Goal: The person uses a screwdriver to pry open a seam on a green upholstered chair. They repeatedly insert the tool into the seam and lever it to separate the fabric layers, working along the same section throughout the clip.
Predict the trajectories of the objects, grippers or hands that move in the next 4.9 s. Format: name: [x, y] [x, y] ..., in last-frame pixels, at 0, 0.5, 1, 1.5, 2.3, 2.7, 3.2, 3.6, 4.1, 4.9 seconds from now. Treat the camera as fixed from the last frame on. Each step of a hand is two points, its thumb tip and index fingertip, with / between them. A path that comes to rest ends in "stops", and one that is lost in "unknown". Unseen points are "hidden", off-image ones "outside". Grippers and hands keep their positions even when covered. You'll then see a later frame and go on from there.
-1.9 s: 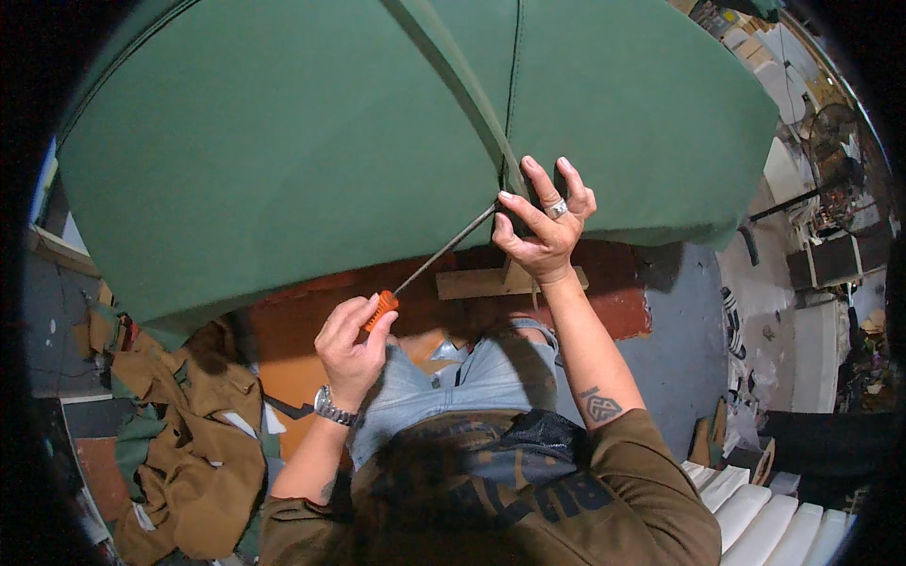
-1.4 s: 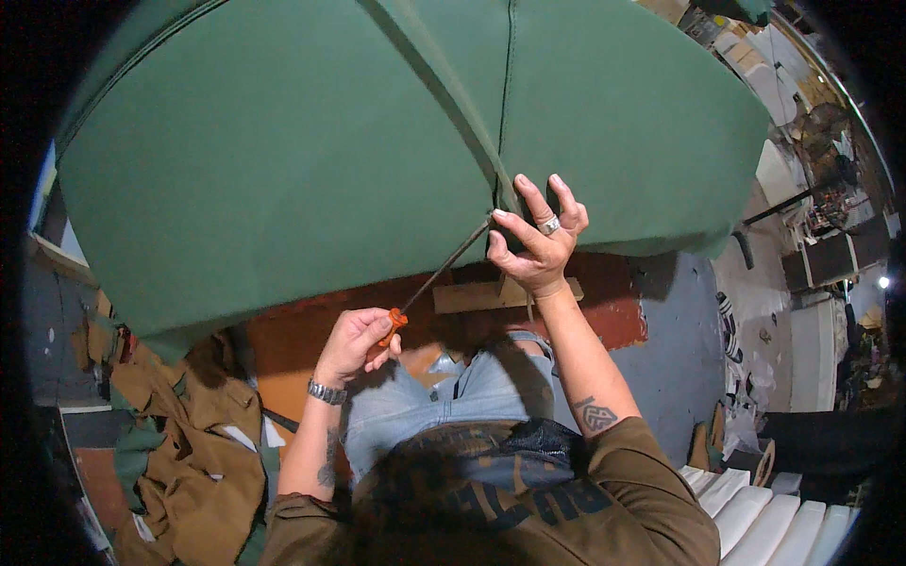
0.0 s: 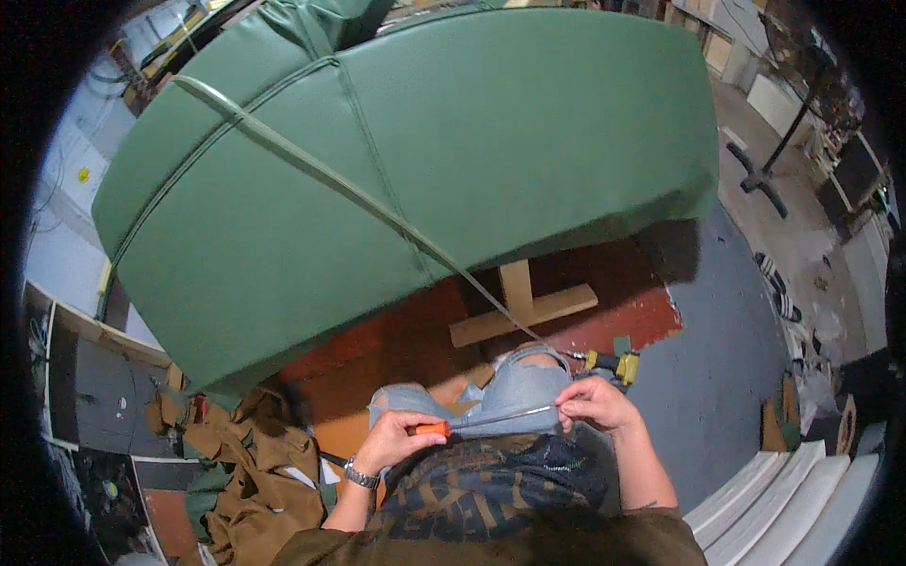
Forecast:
orange-handled screwdriver: [481, 422] [447, 388] [351, 432] [365, 359] [378, 338] [377, 335] [375, 335] [375, 335] [379, 331] [380, 327]
translucent air hose: [340, 184] [340, 184] [282, 218] [306, 157] [360, 198] stops
left hand: [442, 440]/[439, 424] [428, 415]/[422, 408] [353, 443]/[349, 428] [345, 407]/[335, 384] [357, 385]/[347, 363] [350, 382]/[342, 359] [355, 379]/[344, 358] [355, 381]/[343, 357] [354, 379]/[345, 355] [347, 380]/[340, 357]
right hand: [565, 404]/[556, 400] [622, 286]/[624, 264] [440, 365]/[435, 339] [433, 276]/[432, 248] [450, 270]/[439, 254] [453, 272]/[439, 253] [455, 270]/[445, 251] [457, 275]/[442, 256] [456, 274]/[445, 262] [443, 279]/[437, 267]

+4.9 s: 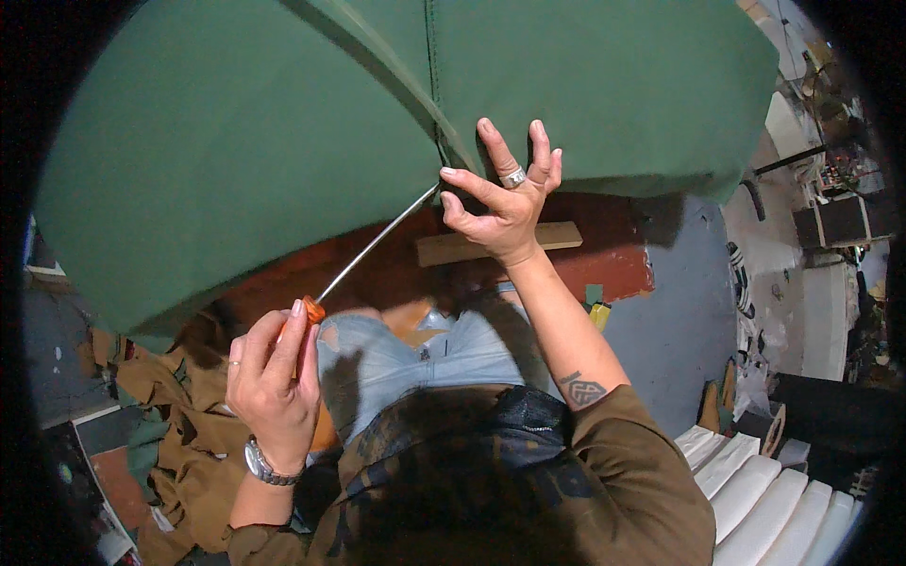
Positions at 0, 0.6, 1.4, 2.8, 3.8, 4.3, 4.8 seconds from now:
orange-handled screwdriver: [358, 258] [359, 253] [378, 266] [401, 253] [399, 256] [392, 255] [400, 254]
left hand: [308, 332]/[300, 304] [291, 338]/[305, 296] [351, 314]/[341, 290] [375, 299]/[357, 292] [375, 303]/[354, 294] [361, 305]/[346, 292] [373, 303]/[357, 291]

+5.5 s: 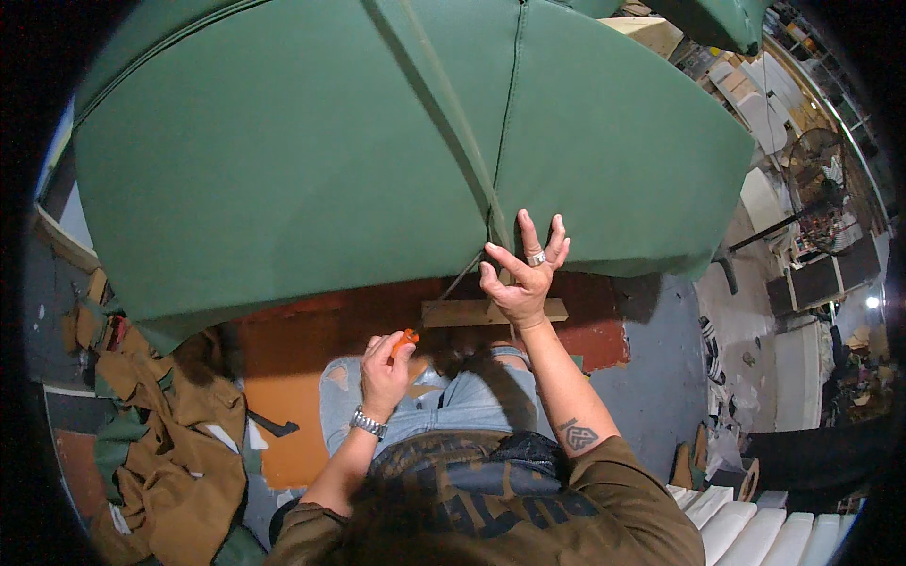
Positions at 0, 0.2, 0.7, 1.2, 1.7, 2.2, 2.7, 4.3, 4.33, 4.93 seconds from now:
orange-handled screwdriver: [437, 301] [440, 304] [433, 311] [439, 357] [443, 392] [318, 369] hidden hidden hidden hidden
translucent air hose: [454, 113] [454, 113] [454, 113] [454, 113] [454, 113] [454, 113] [454, 113] [404, 81] [390, 84] [270, 100]
left hand: [410, 344]/[406, 337] [411, 341]/[416, 348] [400, 326]/[416, 354] [408, 381]/[411, 395] [402, 400]/[400, 397] [316, 391]/[312, 398] [316, 382]/[306, 385] [398, 264]/[403, 235] [417, 248]/[424, 219] [403, 249]/[387, 253]
right hand: [482, 267]/[483, 252] [483, 267]/[484, 252] [483, 268]/[486, 251] [518, 326]/[512, 294] [635, 381]/[628, 382] [792, 403]/[852, 384] [597, 452]/[561, 423] [481, 300]/[510, 255] [455, 311]/[486, 260] [445, 242]/[465, 229]

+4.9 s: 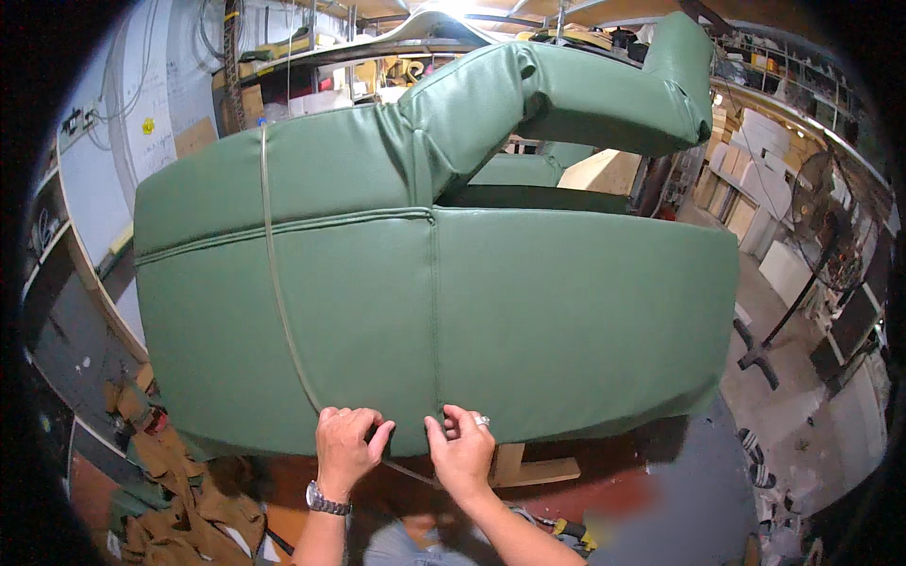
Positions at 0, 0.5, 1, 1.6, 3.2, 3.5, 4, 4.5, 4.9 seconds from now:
translucent air hose: [280, 311] [287, 304] [292, 311] [351, 310] stops
left hand: [391, 425]/[377, 428] [401, 426]/[387, 429] [404, 430]/[392, 431] [316, 529]/[315, 530] [315, 486]/[322, 458] [319, 482]/[330, 455] [327, 489]/[336, 460] [330, 483]/[340, 459] [306, 471]/[334, 448]
right hand: [428, 420]/[446, 409] [457, 411]/[465, 409] [481, 410]/[461, 397] [473, 411]/[471, 397] [448, 413]/[449, 400] stops

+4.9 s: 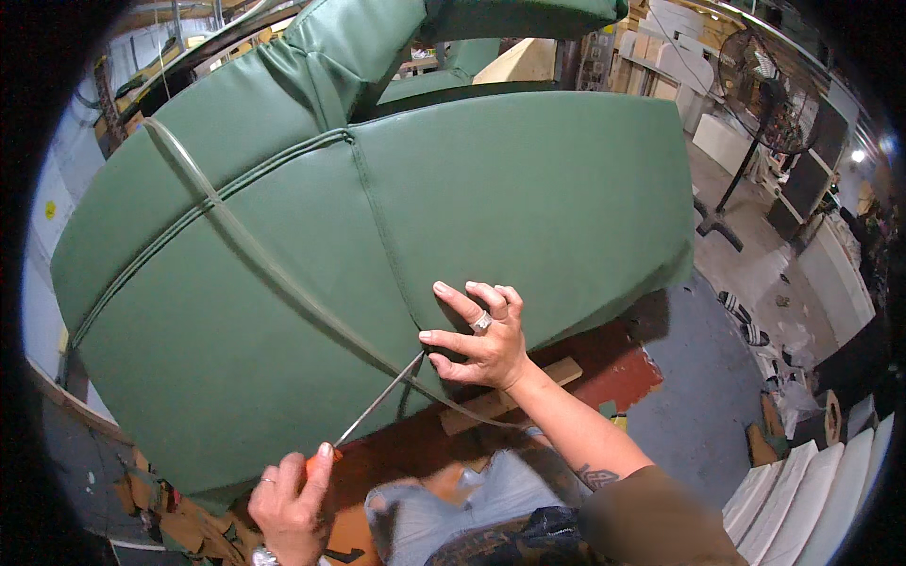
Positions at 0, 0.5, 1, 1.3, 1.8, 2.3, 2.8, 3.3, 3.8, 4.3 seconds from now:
orange-handled screwdriver: [364, 415] [367, 417] [370, 414] [375, 414] [388, 420] [405, 419] [411, 420] [419, 421] [449, 471] [393, 466]
left hand: [313, 483]/[328, 447] [318, 478]/[329, 450] [337, 466]/[331, 441] [348, 467]/[341, 440] [366, 472]/[358, 452] [381, 463]/[395, 466] [378, 448]/[405, 465] [387, 448]/[410, 461] [413, 498]/[418, 497] [367, 526]/[366, 529]
right hand: [435, 353]/[427, 339] [431, 358]/[425, 342] [437, 355]/[429, 340] [439, 354]/[429, 337] [434, 357]/[429, 338] [437, 356]/[429, 337] [439, 356]/[431, 335] [445, 356]/[433, 334] [499, 437]/[486, 433] [858, 383]/[871, 362]

